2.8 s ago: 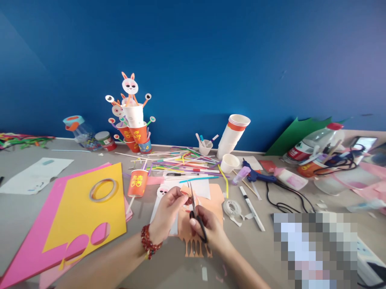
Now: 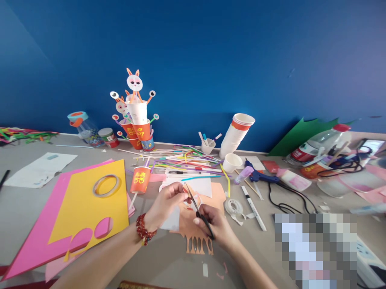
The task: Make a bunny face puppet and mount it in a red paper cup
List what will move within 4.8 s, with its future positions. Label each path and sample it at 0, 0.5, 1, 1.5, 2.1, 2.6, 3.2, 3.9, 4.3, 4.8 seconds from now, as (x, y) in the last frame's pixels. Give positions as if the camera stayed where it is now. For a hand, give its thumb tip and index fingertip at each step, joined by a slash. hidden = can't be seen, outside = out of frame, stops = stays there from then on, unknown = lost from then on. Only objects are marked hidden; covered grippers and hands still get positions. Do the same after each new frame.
left hand: (190, 193)/(188, 196) (189, 193)/(187, 196) (186, 190)/(189, 199) (187, 192)/(189, 202) (187, 192)/(189, 202) (187, 192)/(187, 203) (186, 192)/(186, 202) (185, 192)/(183, 203) stops

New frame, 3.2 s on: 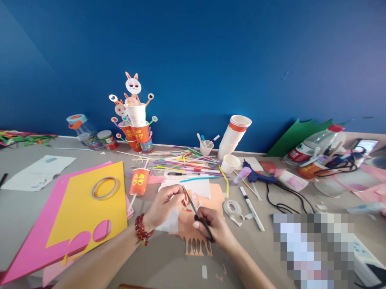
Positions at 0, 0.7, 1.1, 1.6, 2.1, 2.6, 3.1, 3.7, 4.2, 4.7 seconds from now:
black-handled scissors: (197, 213) (197, 214) (197, 215) (196, 214) (199, 212) (210, 207) (208, 204) (196, 215) (197, 214) (212, 206)
small orange paper piece: (185, 193) (184, 195) (184, 195) (184, 195) (182, 197) (192, 218) (192, 209) (185, 200) stops
left hand: (185, 193)/(185, 204) (183, 193)/(181, 204) (184, 195)/(180, 204) (184, 197)/(181, 205) (182, 194)/(178, 201) (189, 216)/(188, 222) (192, 206)/(188, 216) (184, 200)/(180, 207) (184, 200)/(180, 208) (187, 200)/(184, 207)
right hand: (192, 222)/(204, 225) (192, 223)/(205, 225) (192, 223)/(203, 225) (192, 224)/(204, 226) (194, 221)/(205, 223) (198, 220)/(199, 209) (197, 213)/(203, 212) (192, 224)/(199, 226) (191, 225)/(202, 225) (210, 213)/(223, 219)

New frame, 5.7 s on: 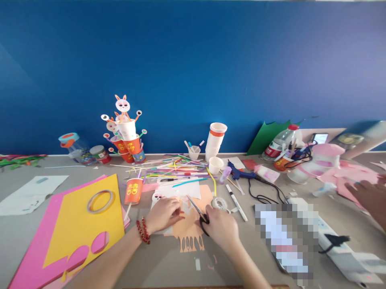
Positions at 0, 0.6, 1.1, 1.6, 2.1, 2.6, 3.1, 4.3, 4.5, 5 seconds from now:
round bunny face cutout with yellow back: (159, 196) (159, 196) (159, 196) (159, 196) (159, 196) (159, 196) (159, 196) (159, 192) (163, 189) (190, 224)
left hand: (187, 217)/(178, 215) (179, 206)/(176, 211) (160, 193)/(164, 190) (158, 201)/(166, 188) (157, 201)/(166, 189) (155, 202)/(167, 183) (155, 200)/(165, 183) (155, 194)/(157, 194) (159, 192)/(159, 196) (172, 225)/(181, 223)
right hand: (203, 219)/(209, 217) (206, 221)/(207, 214) (204, 221)/(204, 217) (207, 223)/(208, 224) (207, 224)/(208, 226) (207, 220)/(208, 225) (204, 224)/(205, 227) (203, 224)/(204, 227) (199, 221)/(200, 225) (197, 217)/(195, 218)

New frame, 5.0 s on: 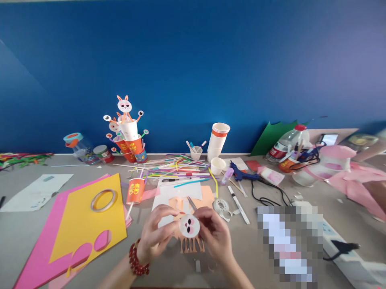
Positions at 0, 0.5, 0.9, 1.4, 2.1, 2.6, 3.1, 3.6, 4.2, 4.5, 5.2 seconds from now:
round bunny face cutout with yellow back: (189, 226) (193, 220) (184, 209) hidden hidden hidden (188, 212) (189, 210) (194, 227) (192, 224) (186, 208)
purple glue stick: (227, 175) (227, 175) (228, 176) (196, 205) (234, 196) (210, 205) (231, 184) (231, 185) (216, 224) (212, 218) (202, 219)
purple glue stick cap: (230, 171) (230, 171) (231, 172) (188, 203) (170, 213) (196, 209) (227, 185) (223, 186) stops
left hand: (172, 226)/(181, 225) (186, 226)/(196, 214) (183, 211)/(188, 210) (186, 219)/(188, 219) (170, 233)/(177, 238) (188, 224)/(196, 227) (186, 208)/(182, 222) (185, 210)/(190, 219) (185, 231)/(196, 215) (188, 228)/(200, 217) (187, 209)/(192, 205)
right hand: (197, 219)/(195, 220) (202, 221)/(198, 224) (226, 177)/(233, 171) (200, 210)/(197, 205) (214, 197)/(219, 205) (199, 206)/(199, 208) (225, 186)/(226, 184) (227, 186)/(228, 182) (204, 220)/(200, 220) (199, 219)/(199, 218) (200, 222)/(202, 218)

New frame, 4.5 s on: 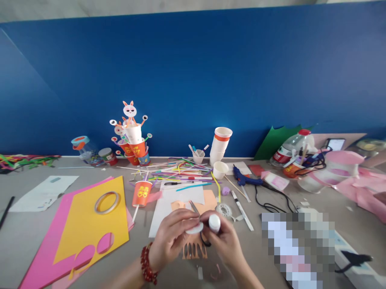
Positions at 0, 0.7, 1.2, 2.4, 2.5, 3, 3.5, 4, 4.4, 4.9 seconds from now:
round bunny face cutout with yellow back: (194, 228) (188, 212) (190, 217) (190, 219) (190, 219) (189, 221) (189, 220) (193, 222) (191, 222) (191, 216)
purple glue stick: (214, 223) (204, 223) (201, 226) (203, 222) (203, 222) (201, 224) (201, 223) (206, 222) (204, 223) (212, 221)
left hand: (191, 232)/(202, 221) (189, 213)/(194, 209) (190, 218)/(198, 211) (190, 219)/(198, 215) (191, 219)/(198, 218) (191, 219)/(199, 219) (192, 220)/(200, 217) (192, 219)/(200, 217) (192, 221)/(201, 219) (190, 214)/(198, 216)
right hand: (202, 223)/(201, 223) (202, 227)/(204, 223) (199, 229)/(196, 221) (199, 222)/(197, 216) (198, 223)/(196, 218) (196, 225)/(195, 219) (198, 225)/(195, 218) (200, 223)/(199, 218) (200, 223)/(197, 218) (207, 220)/(205, 214)

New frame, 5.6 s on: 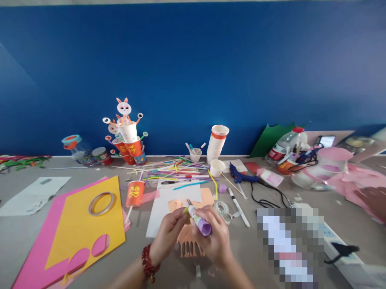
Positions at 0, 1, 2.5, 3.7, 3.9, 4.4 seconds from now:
purple glue stick: (200, 221) (201, 217) (211, 219) (199, 221) (219, 212) (238, 193)
left hand: (189, 215)/(194, 219) (188, 218)/(197, 217) (188, 211)/(193, 217) (188, 214)/(194, 219) (186, 212)/(193, 215) (185, 213)/(185, 212)
right hand: (195, 222)/(192, 215) (197, 217)/(195, 212) (205, 218)/(203, 211) (196, 221)/(193, 215) (211, 210)/(211, 204) (237, 194)/(240, 189)

